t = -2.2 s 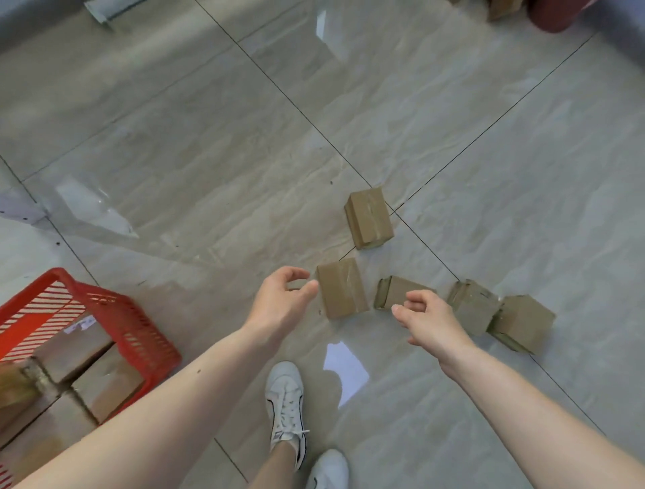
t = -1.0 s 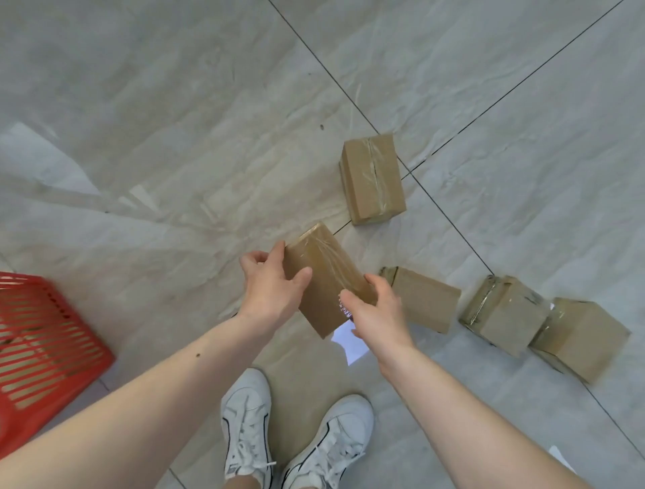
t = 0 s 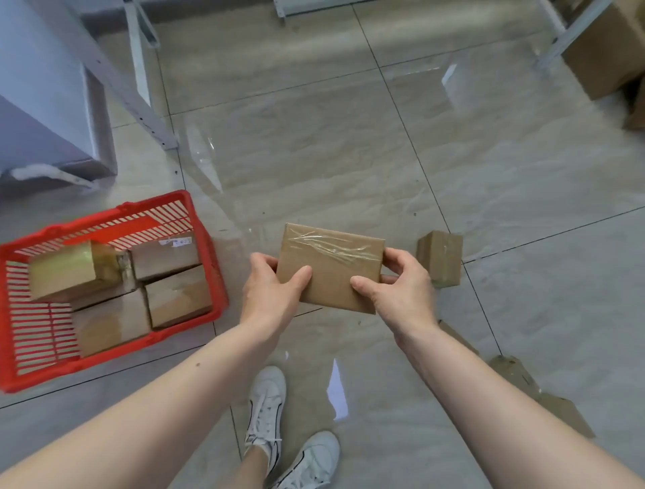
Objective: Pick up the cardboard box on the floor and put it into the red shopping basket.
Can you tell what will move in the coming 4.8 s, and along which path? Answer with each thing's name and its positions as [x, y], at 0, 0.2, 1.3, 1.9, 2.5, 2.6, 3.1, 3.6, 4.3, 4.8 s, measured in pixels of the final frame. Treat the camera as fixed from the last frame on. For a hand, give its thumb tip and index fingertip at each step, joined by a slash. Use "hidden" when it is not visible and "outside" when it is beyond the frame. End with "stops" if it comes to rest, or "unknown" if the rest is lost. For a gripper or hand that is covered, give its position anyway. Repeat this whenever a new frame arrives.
brown cardboard box with wrinkled clear tape: [331, 267] [268, 271] [123, 254] [135, 249] stops
small brown cardboard box: [459, 337] [459, 337] [459, 337] [459, 337] [459, 337] [459, 337] [459, 337] [459, 337] [459, 337] [446, 348]
left hand: [309, 264]/[281, 264] [238, 275]/[217, 276] [82, 275]/[88, 265] [93, 264]/[94, 258] [95, 228]/[107, 223] [111, 228]/[124, 221] [274, 306]/[274, 290] [450, 341]/[436, 323] [474, 344]/[457, 327] [448, 356]/[438, 341]
right hand: [351, 282]/[374, 250] [287, 281]/[313, 241] [127, 261]/[151, 239] [140, 251]/[157, 234] [142, 233]/[174, 221] [157, 239]/[194, 226] [322, 331]/[351, 321] [495, 389]/[509, 382] [496, 368]/[507, 365] [459, 366]/[458, 364]

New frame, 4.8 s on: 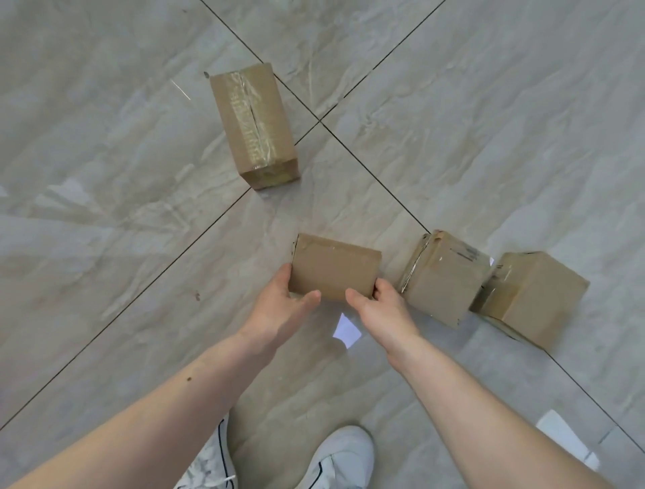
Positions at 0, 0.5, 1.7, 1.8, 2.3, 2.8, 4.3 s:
small brown cardboard box: [335, 268] [299, 231] outside outside outside outside outside
left hand: [316, 290]/[304, 269] [216, 257]/[187, 249] unknown
right hand: [349, 293]/[352, 286] [316, 247]/[339, 231] unknown

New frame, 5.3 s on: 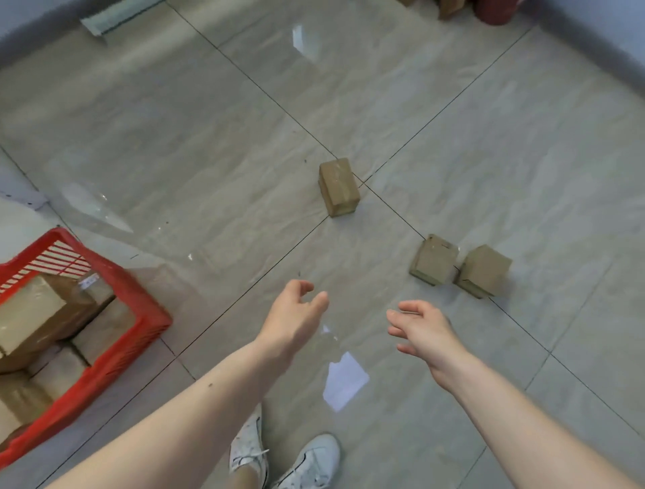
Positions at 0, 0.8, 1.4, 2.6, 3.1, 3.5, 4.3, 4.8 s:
brown cardboard box with black markings: [434, 260] [434, 260] [434, 260] [455, 166] [341, 196] [175, 300] outside outside
left hand: [325, 289]/[313, 280] [460, 221]/[447, 222] [451, 247]/[433, 238] [452, 160]/[444, 157] [329, 206]/[319, 203] [122, 340]/[114, 335] outside outside
right hand: [386, 310]/[395, 304] [498, 247]/[499, 250] [457, 251]/[461, 258] [476, 152]/[482, 145] [359, 185]/[362, 168] [173, 302]/[178, 276] outside outside

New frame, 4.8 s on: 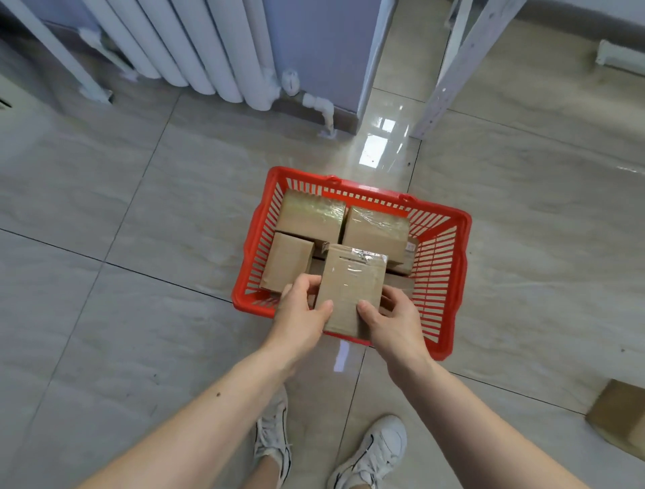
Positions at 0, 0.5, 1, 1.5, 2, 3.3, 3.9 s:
brown cardboard box with black markings: [351, 289] [334, 280] [332, 279] [327, 276] stops
left hand: [334, 303]/[329, 282] [319, 287]/[315, 274] [313, 282]/[304, 268] [374, 282]/[366, 270] [555, 408]/[530, 384] outside outside
right hand: [360, 301]/[370, 284] [338, 286]/[349, 275] [336, 283]/[354, 273] [401, 302]/[415, 297] [561, 432]/[562, 430] outside outside

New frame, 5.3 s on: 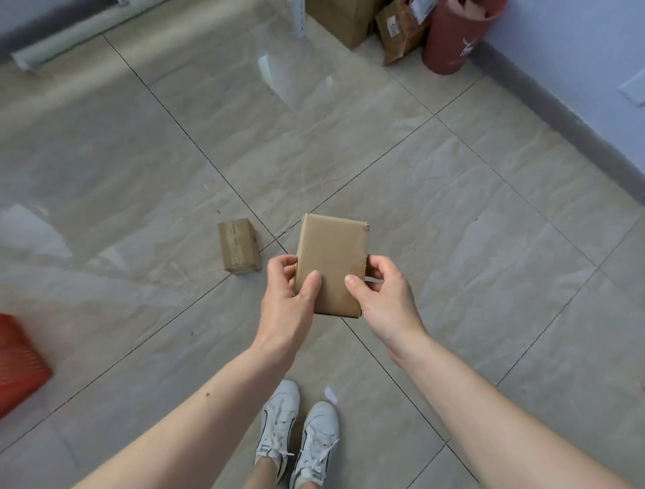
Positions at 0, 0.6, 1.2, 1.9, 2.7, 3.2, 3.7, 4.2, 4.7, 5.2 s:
plain brown cardboard box: [332, 265] [101, 319] outside outside outside outside stops
left hand: [315, 271]/[304, 260] [45, 357]/[24, 345] outside outside outside outside outside [9, 264]/[29, 264] [116, 208]/[126, 211] [207, 233]/[203, 233]
right hand: [348, 276]/[354, 259] [86, 334]/[85, 309] outside outside outside outside outside [84, 265]/[119, 256] [174, 216]/[203, 215] [231, 234]/[249, 231]

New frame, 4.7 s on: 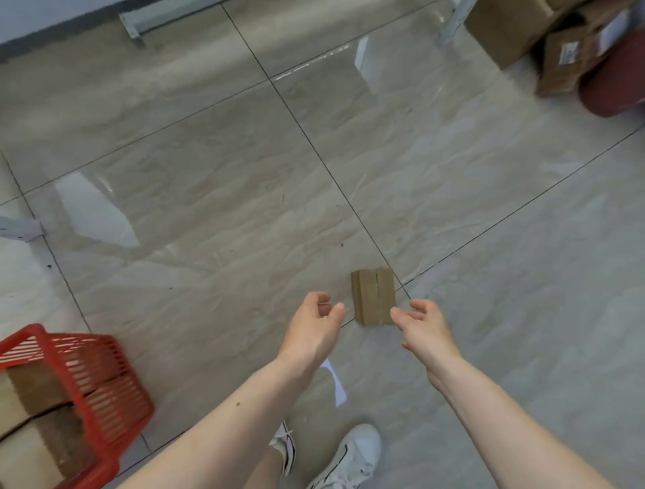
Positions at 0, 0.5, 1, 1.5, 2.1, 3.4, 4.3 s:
brown cardboard box with taped center seam: [373, 295] [373, 295] [370, 291] [325, 238] [256, 295] [21, 477] [86, 421]
left hand: [341, 300]/[331, 292] [370, 297]/[351, 287] [365, 294]/[368, 284] [311, 241]/[296, 231] [222, 324]/[203, 306] outside [34, 473]/[29, 446]
right hand: [391, 307]/[407, 299] [388, 296]/[399, 289] [377, 293]/[374, 287] [339, 234]/[343, 223] [267, 309]/[270, 286] outside [64, 454]/[62, 419]

